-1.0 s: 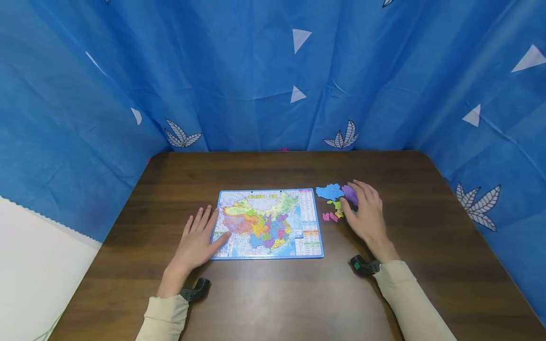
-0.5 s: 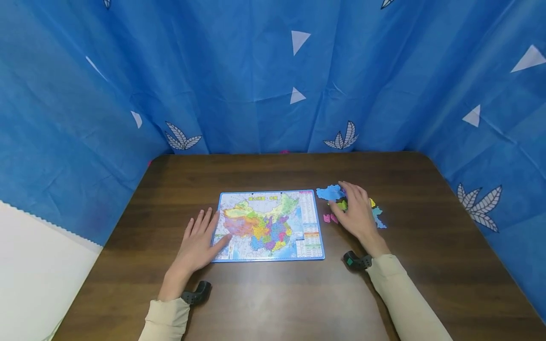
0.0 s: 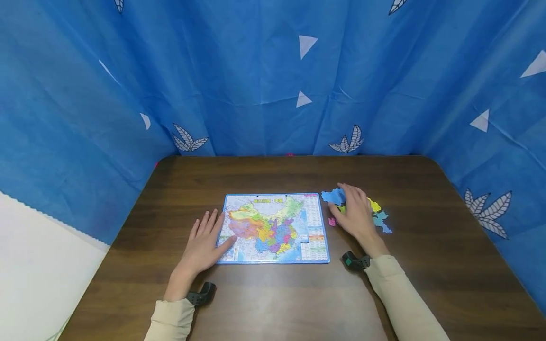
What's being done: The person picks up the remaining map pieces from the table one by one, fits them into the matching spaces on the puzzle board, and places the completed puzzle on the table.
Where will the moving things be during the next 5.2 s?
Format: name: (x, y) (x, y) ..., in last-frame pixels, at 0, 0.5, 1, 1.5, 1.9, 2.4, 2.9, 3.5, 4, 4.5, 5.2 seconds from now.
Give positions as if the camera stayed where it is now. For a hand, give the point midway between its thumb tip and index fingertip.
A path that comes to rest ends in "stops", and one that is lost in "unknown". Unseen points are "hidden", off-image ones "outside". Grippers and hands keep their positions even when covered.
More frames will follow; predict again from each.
China map puzzle board: (273, 228) (273, 228) (273, 228) (273, 228) (272, 228) (273, 230) (282, 235) (283, 236) (284, 238) (291, 241) (289, 245)
blue map piece: (333, 197) (333, 196) (333, 197) (335, 195) (336, 195) (332, 193) (334, 194) (334, 193) (332, 192) (317, 197) (297, 217)
right hand: (335, 195) (337, 196) (337, 197) (338, 195) (339, 194) (336, 193) (336, 193) (336, 192) (335, 192) (319, 198) (296, 218)

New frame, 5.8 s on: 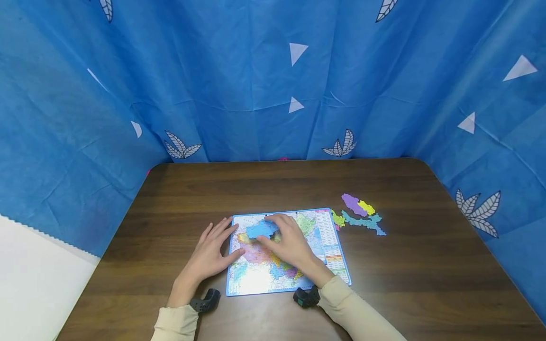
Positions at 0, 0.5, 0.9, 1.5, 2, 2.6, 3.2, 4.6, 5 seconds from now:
blue map piece: (261, 230) (253, 234) stops
right hand: (260, 230) (253, 235) (253, 238) (253, 238) (254, 239) (254, 240) (255, 240) (278, 225) (288, 218)

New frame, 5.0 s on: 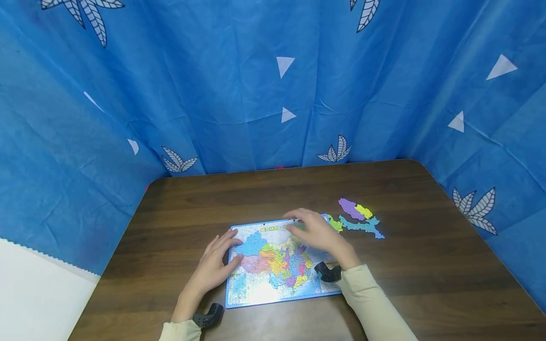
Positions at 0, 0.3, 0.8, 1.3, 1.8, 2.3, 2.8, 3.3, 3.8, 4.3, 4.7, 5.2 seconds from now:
right hand: (285, 224) (298, 217) (320, 204) (347, 195) (364, 196) (363, 206) stops

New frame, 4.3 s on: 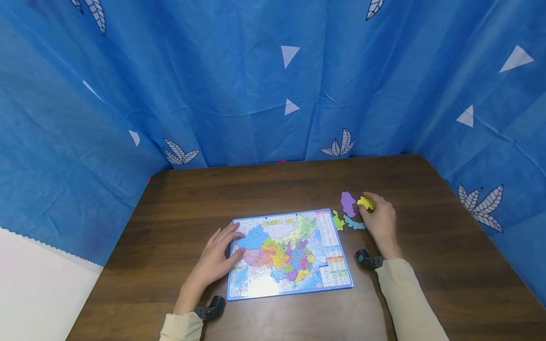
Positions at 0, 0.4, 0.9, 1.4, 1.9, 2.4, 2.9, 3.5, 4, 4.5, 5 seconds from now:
yellow map piece: (366, 203) (363, 202) (365, 203) (358, 199) (346, 199) (336, 200) (324, 207) (309, 216) (304, 219) (301, 220) (295, 225)
right hand: (365, 201) (365, 202) (363, 202) (355, 198) (341, 198) (330, 200) (317, 208) (302, 218) (298, 222) (294, 224) (288, 230)

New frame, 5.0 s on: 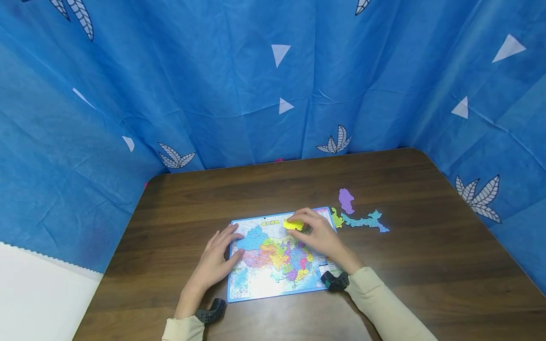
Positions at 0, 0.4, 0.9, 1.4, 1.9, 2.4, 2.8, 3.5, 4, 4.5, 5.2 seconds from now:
yellow map piece: (293, 224) (289, 229) (284, 235) (278, 241) (279, 244) (277, 247) (272, 248) (267, 251) stops
right hand: (287, 230) (283, 233) (277, 240) (270, 248) (270, 251) (271, 255) (266, 257) (260, 260) (259, 262) (260, 260) (261, 257)

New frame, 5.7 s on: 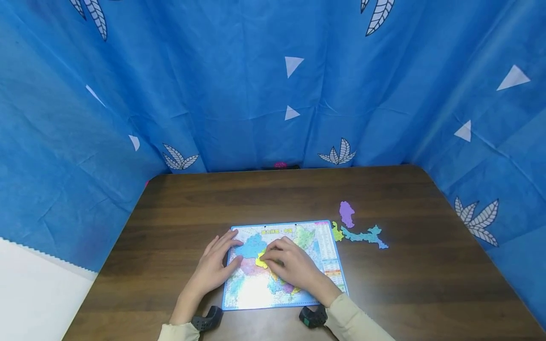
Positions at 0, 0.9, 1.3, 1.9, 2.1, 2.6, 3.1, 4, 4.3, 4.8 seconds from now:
purple map piece: (346, 214) (346, 214) (346, 214) (346, 210) (346, 211) (345, 212) (343, 209) (329, 211) (323, 212) (306, 219)
right hand: (261, 265) (275, 242) (309, 216) (345, 205) (346, 208) (347, 211) (342, 209) (326, 212) (320, 212) (303, 219)

